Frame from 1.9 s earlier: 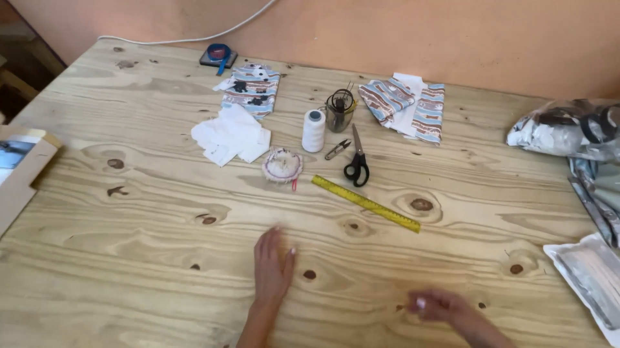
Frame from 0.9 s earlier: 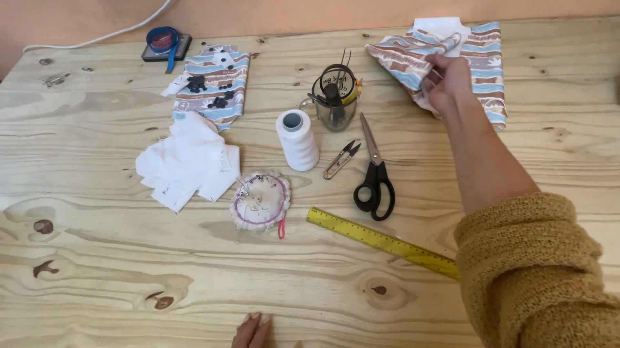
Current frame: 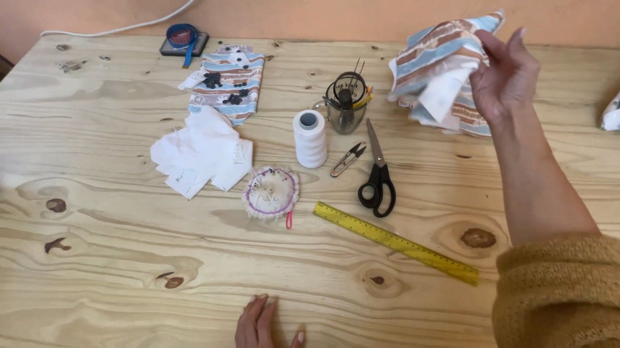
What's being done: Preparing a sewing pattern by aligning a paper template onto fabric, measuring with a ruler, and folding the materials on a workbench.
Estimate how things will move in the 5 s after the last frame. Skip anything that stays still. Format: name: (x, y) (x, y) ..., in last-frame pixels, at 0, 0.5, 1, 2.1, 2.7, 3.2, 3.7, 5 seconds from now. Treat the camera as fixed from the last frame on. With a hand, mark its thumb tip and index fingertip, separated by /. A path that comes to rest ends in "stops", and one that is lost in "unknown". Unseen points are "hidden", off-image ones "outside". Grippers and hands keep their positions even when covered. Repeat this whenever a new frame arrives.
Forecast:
striped fabric panel with white back and black snaps: (444, 63) outside outside outside outside outside outside outside
left hand: (299, 326)/(273, 301) outside/(252, 325) outside outside outside outside outside outside
right hand: (520, 29)/(478, 38) outside outside outside outside outside outside outside

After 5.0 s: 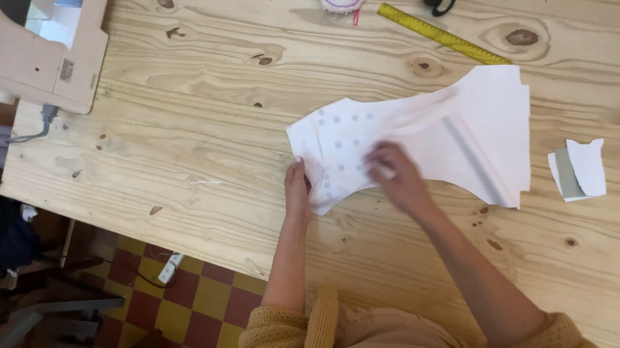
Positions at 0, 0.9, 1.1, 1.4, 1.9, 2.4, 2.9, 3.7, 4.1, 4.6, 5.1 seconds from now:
striped fabric panel with white back and black snaps: (417, 145) (434, 141) (430, 136) (434, 132) (426, 134) (402, 189) (397, 206) (389, 227) (384, 212) (388, 187) (399, 190)
large white fabric liner: (407, 124) outside outside (617, 49) stops
left hand: (302, 158)/(306, 162) (392, 203)/(393, 192) (345, 189)/(346, 179) (358, 175)/(341, 148) (309, 126)/(306, 133) (296, 186)/(288, 176) (277, 189)/(274, 192) (306, 163)/(292, 142) (292, 159)/(302, 145) (303, 203)/(287, 179) (294, 230)/(282, 213)
right hand: (369, 167)/(370, 156) outside outside (532, 154)/(548, 147) (529, 156)/(539, 149) (503, 278)/(498, 268) (500, 254)/(502, 246) (515, 213)/(525, 208) (526, 185)/(540, 174) (488, 230)/(510, 212) (498, 255)/(509, 265)

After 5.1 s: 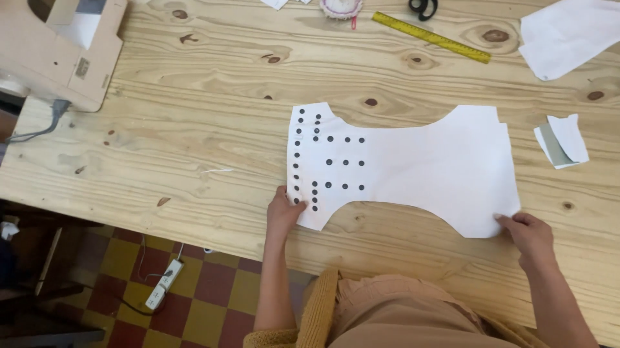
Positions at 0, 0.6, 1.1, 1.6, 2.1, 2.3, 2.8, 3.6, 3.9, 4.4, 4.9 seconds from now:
striped fabric panel with white back and black snaps: (399, 166) (406, 168) (409, 164) (410, 165) (386, 168) (389, 168) stops
small gray-green fabric tab with white back: (552, 147) (552, 147) (552, 147) (552, 147) (552, 147) (552, 147) (564, 132) (464, 191) (464, 191) (458, 191) (474, 194)
left hand: (304, 202)/(291, 191) (297, 203)/(290, 199) (303, 210)/(293, 198) (282, 185)/(286, 202) (286, 191)/(279, 185) (284, 191)/(273, 183) (290, 188)/(285, 180) (409, 199)/(407, 192) (423, 217)/(419, 207) stops
right hand: (497, 215)/(508, 223) (504, 215)/(514, 217) (504, 212)/(510, 214) (505, 215)/(510, 211) (500, 214)/(501, 219) (536, 191)/(536, 192) (580, 123)/(576, 129) (506, 226)/(499, 224) (490, 212)/(502, 204) (477, 210)/(481, 206) (493, 209)/(497, 208)

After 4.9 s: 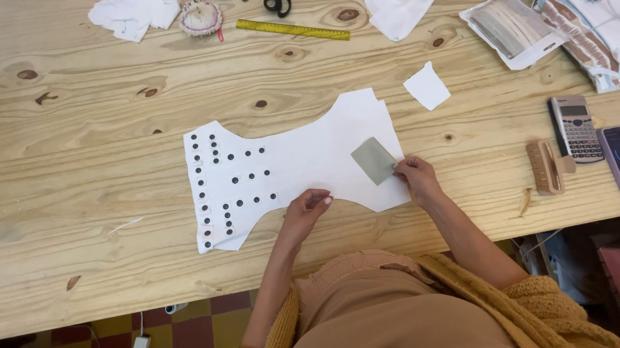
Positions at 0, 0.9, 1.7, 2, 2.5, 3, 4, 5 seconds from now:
small gray-green fabric tab with white back: (374, 160) (375, 163) (383, 186) (383, 140) (390, 197) (376, 184) (393, 191) (416, 156)
left hand: (330, 200)/(328, 193) (326, 201)/(324, 193) (342, 193)/(335, 183) (352, 204)/(346, 193) (352, 210)/(350, 201) (341, 211)/(338, 201) (341, 212)/(339, 202) (352, 160)/(355, 160)
right hand: (394, 168)/(397, 166) (390, 168)/(389, 162) (389, 170)/(382, 158) (405, 160)/(394, 153) (418, 191)/(412, 178) (386, 178)/(389, 171) (388, 216)/(386, 201) (428, 151)/(423, 127)

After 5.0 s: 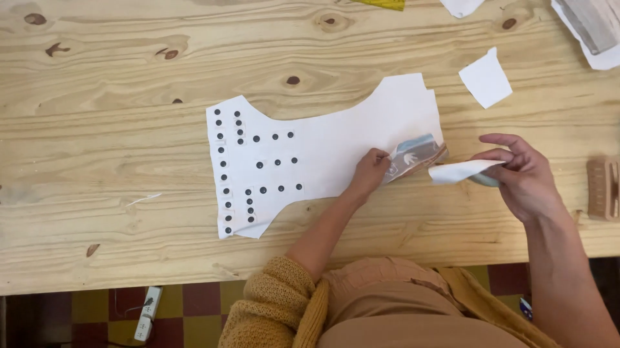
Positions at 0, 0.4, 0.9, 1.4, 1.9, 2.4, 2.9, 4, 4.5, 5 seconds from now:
striped fabric panel with white back and black snaps: (327, 157) (321, 151) (322, 155) (324, 155) (318, 150) (317, 155) (321, 159) (319, 155) (318, 143) (317, 138)
small gray-green fabric tab with white back: (467, 172) (400, 153) (405, 154) (412, 148) (442, 102) (442, 130) (401, 171) (402, 134) (407, 84) (406, 64)
left hand: (387, 161)/(389, 159) (370, 136)/(384, 149) (383, 151)/(382, 154) (384, 162)/(392, 156) (381, 86)/(384, 78) (381, 152)/(386, 160) (379, 156)/(381, 147) (395, 103)/(396, 101) (397, 73)/(394, 74) (394, 51)/(399, 44)
right hand: (482, 168)/(482, 140) (408, 149)/(410, 138) (428, 141)/(421, 135) (425, 143)/(419, 132) (459, 99)/(451, 87) (461, 129)/(462, 116) (413, 170)/(410, 160) (413, 132)/(411, 131) (425, 85)/(422, 96) (420, 53)/(426, 57)

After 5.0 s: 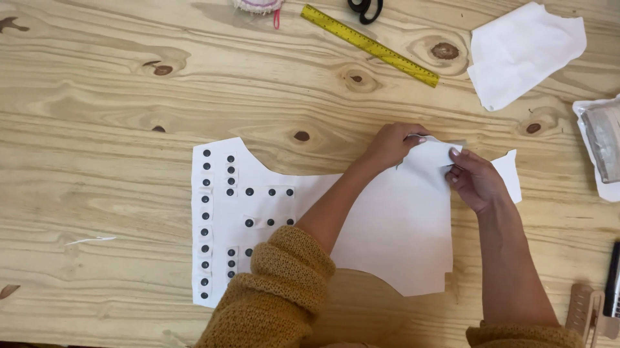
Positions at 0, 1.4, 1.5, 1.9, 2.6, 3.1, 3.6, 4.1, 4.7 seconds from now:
striped fabric panel with white back and black snaps: (318, 208) (317, 250) stops
left hand: (424, 142)/(431, 134) (200, 309)/(178, 292) (197, 310)/(171, 290) (269, 270)/(267, 253) (395, 161)/(396, 158) (404, 169)/(401, 170) (402, 171)/(397, 173) (399, 178)/(394, 178) (396, 173)/(391, 175)
right hand: (451, 151)/(457, 158) (422, 317)/(425, 322) (422, 323)/(425, 332) (457, 282)/(455, 277) (449, 154)/(454, 156) (444, 166)/(449, 166) (438, 173)/(445, 176) (457, 180)/(456, 185) (468, 184)/(458, 189)

